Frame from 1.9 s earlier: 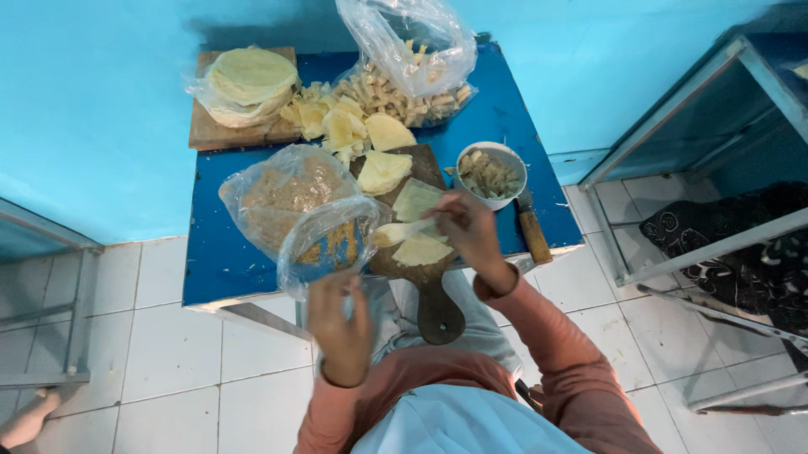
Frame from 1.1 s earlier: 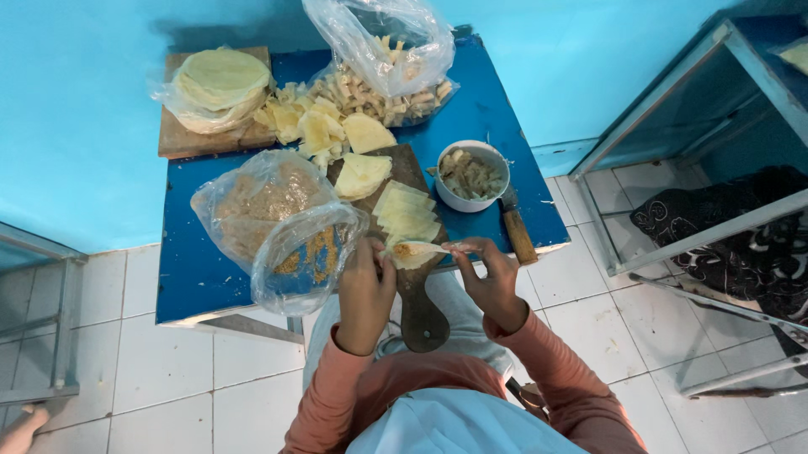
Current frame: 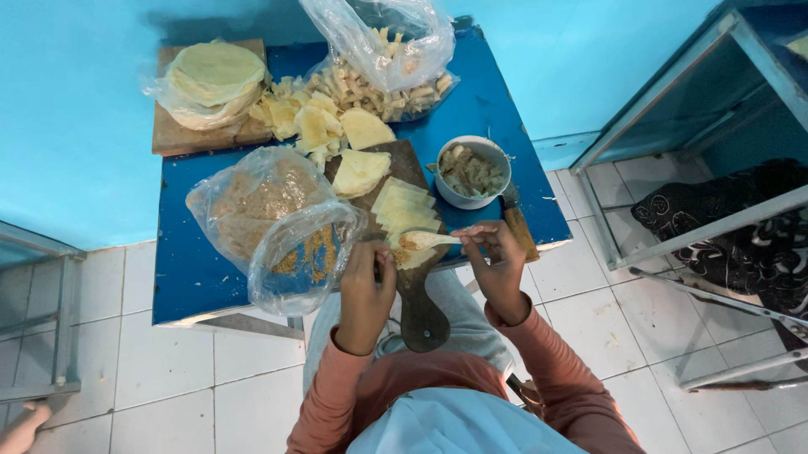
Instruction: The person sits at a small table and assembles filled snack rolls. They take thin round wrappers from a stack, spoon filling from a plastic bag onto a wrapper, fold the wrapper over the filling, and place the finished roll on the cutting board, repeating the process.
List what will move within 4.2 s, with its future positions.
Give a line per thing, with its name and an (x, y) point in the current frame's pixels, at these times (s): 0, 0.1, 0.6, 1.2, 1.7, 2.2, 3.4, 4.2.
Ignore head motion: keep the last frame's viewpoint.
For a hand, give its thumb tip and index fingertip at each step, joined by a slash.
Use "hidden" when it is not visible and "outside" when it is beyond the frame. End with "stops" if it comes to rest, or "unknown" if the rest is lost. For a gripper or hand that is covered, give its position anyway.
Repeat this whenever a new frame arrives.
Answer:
white plastic spoon: (428, 238) (427, 236) (337, 231) stops
thin pale yellow wrapper piece: (410, 253) (411, 253) (398, 259) (408, 253) (401, 250) (400, 258) (398, 249) (397, 236)
left hand: (388, 256)/(384, 249) (390, 260)/(387, 252) (388, 267)/(388, 259) (394, 262)/(395, 253) (396, 261)/(395, 249) (400, 275)/(398, 255) (392, 255)/(394, 248) (388, 240)/(389, 232)
right hand: (465, 239)/(474, 231) (467, 234)/(476, 227) (395, 226)/(387, 208) (425, 252)/(429, 224) (407, 263)/(405, 235) (410, 261)/(403, 233) (407, 253)/(401, 219) (402, 237)/(393, 210)

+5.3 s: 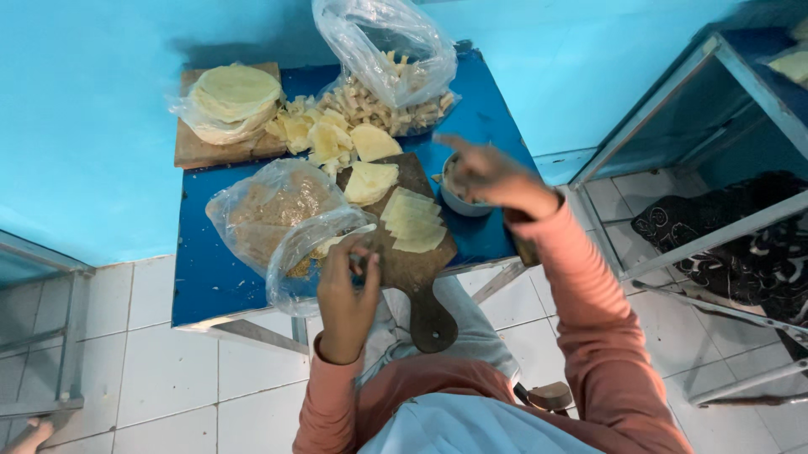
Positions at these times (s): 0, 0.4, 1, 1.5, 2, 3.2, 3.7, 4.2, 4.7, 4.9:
white plastic spoon: (341, 238) (341, 238) (338, 240) (346, 232) (353, 225) (369, 228) (458, 222) (452, 240) (423, 261) (423, 261)
thin pale yellow wrapper piece: (419, 238) (419, 238) (419, 238) (419, 238) (419, 238) hidden (417, 238) (415, 246) (407, 268) (406, 269)
left hand: (374, 257)/(362, 237) (343, 266)/(328, 249) (296, 288)/(276, 283) (296, 273)/(299, 277) (297, 282)/(295, 284) (289, 288)/(270, 284) (406, 248)/(393, 240) (396, 250)/(391, 230) (382, 271)/(375, 252) (380, 271)/(372, 254)
right hand: (452, 180)/(434, 135) (409, 151)/(395, 114) (370, 238)/(341, 218) (345, 238)/(323, 216) (365, 224)/(362, 209) (392, 214)/(392, 199) (492, 216)/(500, 205) (483, 235)/(490, 224) (454, 262)/(459, 254) (455, 265)/(457, 259)

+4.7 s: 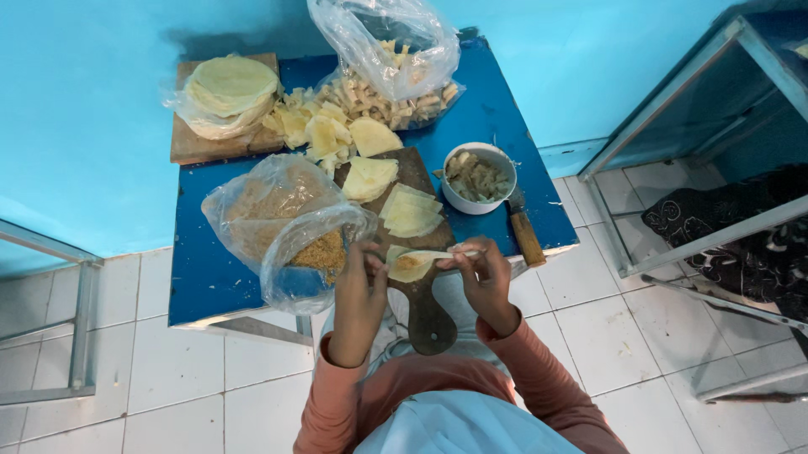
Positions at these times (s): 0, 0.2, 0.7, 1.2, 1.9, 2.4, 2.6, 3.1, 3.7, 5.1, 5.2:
white plastic spoon: (425, 256) (425, 256) (431, 254) (413, 237) (339, 235) stops
thin pale yellow wrapper piece: (408, 265) (407, 265) (409, 267) (410, 266) (411, 265) (405, 262) (402, 260) (403, 263) (401, 261) (387, 241) (386, 239)
left hand: (384, 267)/(376, 248) (382, 267)/(373, 249) (388, 268)/(378, 254) (392, 275)/(383, 264) (395, 270)/(393, 258) (402, 273)/(399, 257) (401, 274)/(399, 260) (404, 287)/(402, 269) (395, 272)/(397, 266) (385, 251)/(384, 244) (385, 250)/(382, 239)
right hand: (457, 257)/(462, 249) (458, 260)/(460, 254) (466, 259)/(472, 252) (449, 237)/(456, 218) (430, 265)/(431, 232) (418, 273)/(419, 243) (413, 280)/(411, 248) (420, 275)/(408, 251) (413, 270)/(401, 243) (405, 256)/(387, 233) (404, 252)/(385, 228)

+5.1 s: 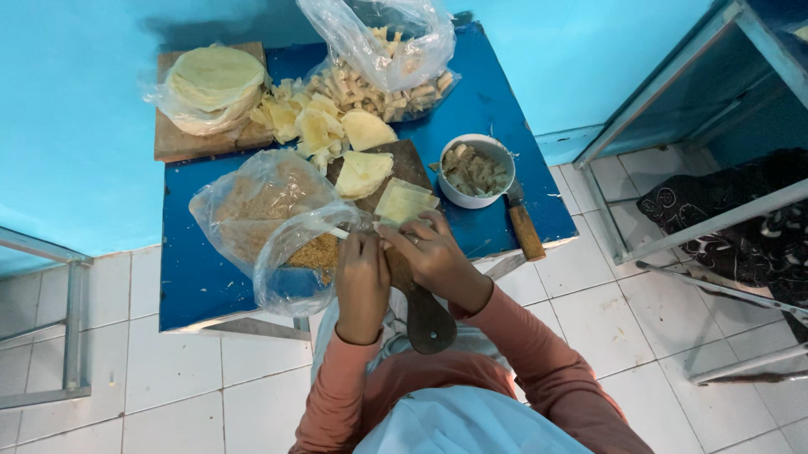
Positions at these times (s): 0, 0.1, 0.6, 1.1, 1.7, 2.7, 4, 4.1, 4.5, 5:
white plastic spoon: (331, 228) (331, 228) (331, 228) (331, 228) (333, 228) (362, 219) (460, 220) (451, 227) (417, 252) (412, 254)
thin pale yellow wrapper piece: (383, 236) (382, 234) (396, 247) hidden hidden hidden hidden hidden hidden hidden
thin pale yellow wrapper piece: (411, 219) (411, 219) (411, 219) (411, 219) (411, 219) hidden (407, 219) (403, 229) (401, 263) (400, 266)
thin pale yellow wrapper piece: hidden hidden hidden hidden hidden hidden (404, 206) (400, 214) (396, 241) (396, 241)
left hand: (381, 246)/(380, 239) (381, 245)/(378, 234) (394, 253)/(375, 228) (356, 259)/(333, 237) (285, 275)/(265, 267) (295, 277)/(278, 267) (396, 227)/(389, 220) (390, 236)/(383, 224) (378, 270)/(369, 256) (377, 266)/(368, 257)
right hand: (402, 250)/(383, 228) (400, 247)/(380, 223) (404, 248)/(396, 205) (443, 86)/(453, 14) (351, 235)/(340, 217) (390, 207)/(396, 204) (498, 222)/(511, 216) (492, 226)/(503, 220) (456, 247)/(465, 241) (452, 260)/(458, 253)

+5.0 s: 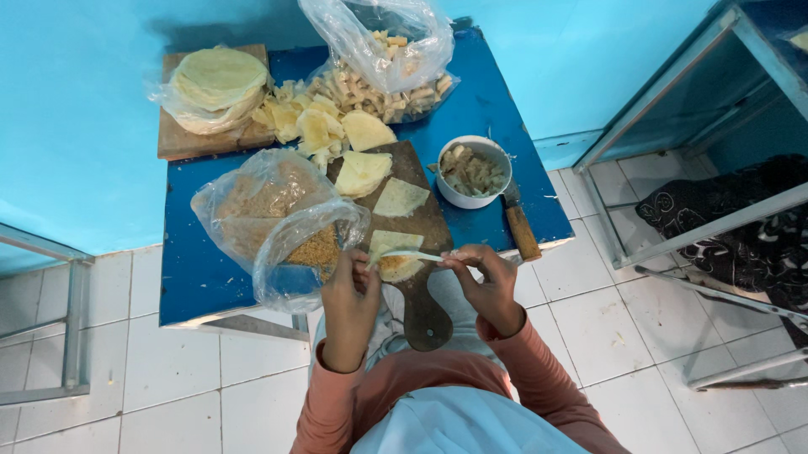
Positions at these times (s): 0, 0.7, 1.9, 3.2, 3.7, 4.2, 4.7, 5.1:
white plastic spoon: (410, 255) (413, 238) (345, 241) stops
thin pale yellow wrapper piece: (398, 265) (397, 265) (397, 266) (393, 264) (392, 263) (387, 261) (385, 251) (381, 247)
left hand: (376, 266)/(366, 258) (377, 270)/(372, 263) (389, 272)/(385, 261) (391, 278)/(389, 267) (384, 266)/(383, 259) (386, 272)/(384, 262) (384, 263)/(382, 256) (381, 260)/(378, 252)
right hand: (451, 261)/(456, 254) (452, 237)/(462, 225) (404, 266)/(413, 231) (403, 278)/(394, 250) (399, 260)/(388, 225) (396, 267)/(382, 231) (396, 254)/(380, 226) (391, 258)/(378, 229)

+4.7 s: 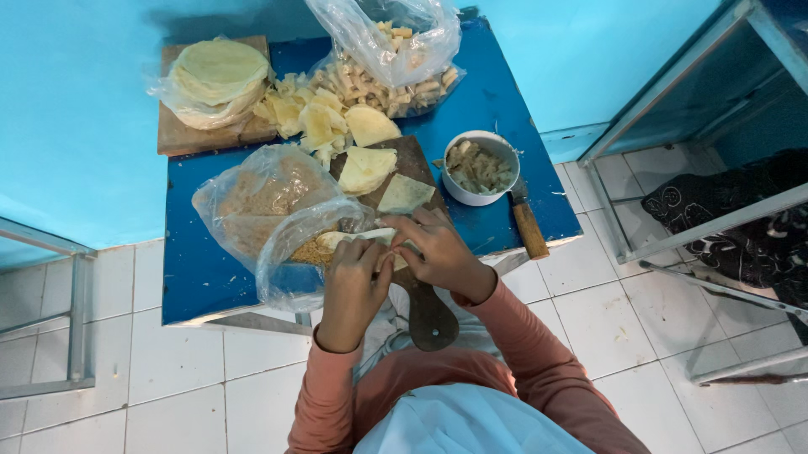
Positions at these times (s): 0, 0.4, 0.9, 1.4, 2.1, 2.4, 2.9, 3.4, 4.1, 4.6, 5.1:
white plastic spoon: (351, 238) (351, 238) (351, 238) (351, 238) (351, 238) (341, 236) (346, 228) (357, 221) (413, 232) (399, 227) (333, 241)
thin pale yellow wrapper piece: (389, 248) (385, 244) (381, 233) (412, 222) hidden hidden hidden hidden hidden hidden hidden
thin pale yellow wrapper piece: (382, 265) (382, 265) (382, 265) (382, 265) (382, 265) (382, 265) (382, 265) (382, 265) (407, 251) (408, 255) (407, 248)
left hand: (387, 259)/(386, 252) (384, 256)/(382, 248) (380, 247)/(378, 234) (385, 250)/(378, 234) (379, 267)/(371, 262) (263, 292)/(263, 289) (275, 290)/(273, 287) (295, 290)/(293, 287) (384, 251)/(376, 248) (382, 251)/(379, 247) (387, 260)/(392, 248)
right hand: (399, 250)/(383, 222) (394, 254)/(381, 225) (394, 247)/(381, 223) (418, 220)/(419, 186) (426, 106)/(419, 53) (368, 236)/(357, 215) (364, 215)/(360, 201) (384, 203)/(383, 189) (451, 236)/(455, 232) (434, 230)/(444, 216) (430, 245)/(438, 214)

